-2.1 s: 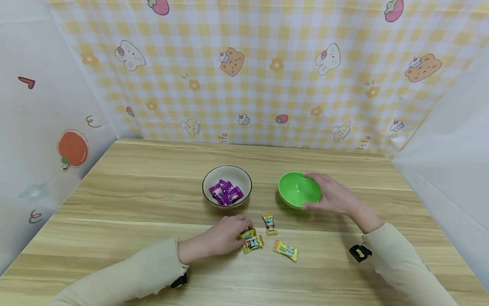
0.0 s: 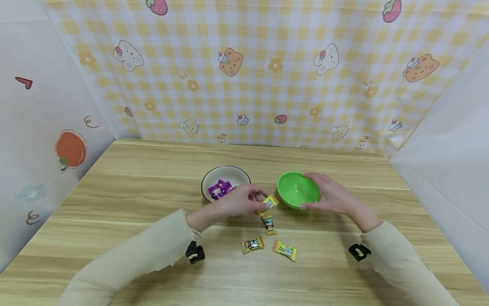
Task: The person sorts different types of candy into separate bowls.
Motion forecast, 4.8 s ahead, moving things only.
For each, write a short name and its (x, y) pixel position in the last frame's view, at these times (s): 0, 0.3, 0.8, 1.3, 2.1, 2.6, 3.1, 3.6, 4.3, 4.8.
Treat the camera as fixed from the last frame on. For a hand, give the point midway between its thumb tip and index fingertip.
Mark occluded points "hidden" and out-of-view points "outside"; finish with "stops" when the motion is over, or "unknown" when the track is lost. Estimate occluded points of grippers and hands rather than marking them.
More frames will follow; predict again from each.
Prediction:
yellow wrapped candy: (269, 202) (273, 194) (284, 185) (293, 186) (295, 193) stops
yellow wrapped candy: (252, 245) (252, 245) (252, 245) (252, 245) (252, 245) (252, 245) (254, 244) (255, 246) (264, 232) (276, 207)
left hand: (268, 205) (274, 195) (285, 185) (296, 183) (282, 212) (259, 242) (251, 249) (251, 251) (263, 239) (276, 212)

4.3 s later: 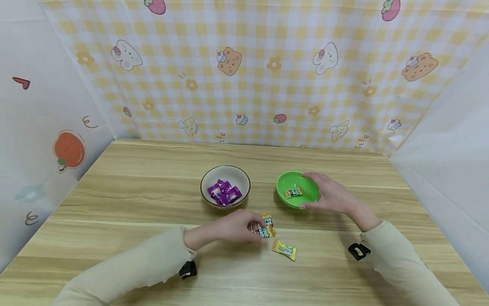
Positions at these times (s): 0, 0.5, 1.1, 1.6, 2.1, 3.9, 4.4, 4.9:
yellow wrapped candy: (264, 232) (275, 206) (289, 188) (293, 183) (295, 199) stops
left hand: (262, 239) (276, 212) (289, 189) (294, 185) (294, 185) (282, 251) (279, 255) (278, 257)

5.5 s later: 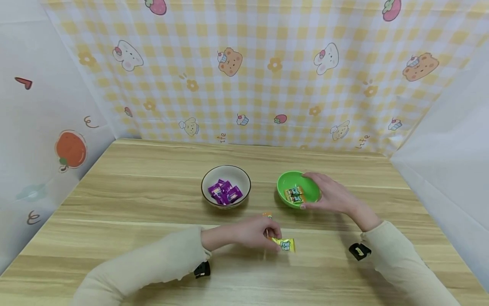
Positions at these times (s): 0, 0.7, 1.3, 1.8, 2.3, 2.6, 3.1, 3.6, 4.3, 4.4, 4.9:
yellow wrapped candy: (283, 244) (288, 201) (294, 188) (297, 193) stops
yellow wrapped candy: (267, 217) (267, 217) (267, 217) (267, 217) (267, 217) (267, 217) (269, 224) (271, 226) (269, 233) stops
left hand: (277, 249) (283, 206) (292, 192) (294, 193) (283, 200) (275, 213) (272, 222) (271, 227) (268, 237) stops

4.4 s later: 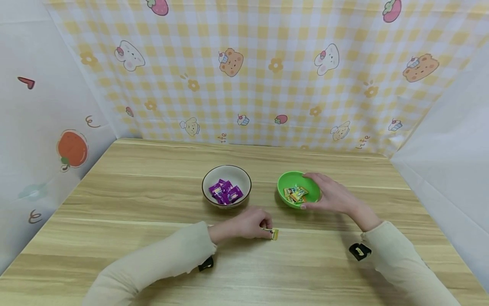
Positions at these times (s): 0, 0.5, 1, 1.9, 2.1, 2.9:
yellow wrapped candy: (270, 232) (269, 232) (272, 218) (287, 189) (290, 186) (290, 192)
left hand: (268, 237) (267, 237) (274, 220) (290, 188) (292, 183) (282, 188)

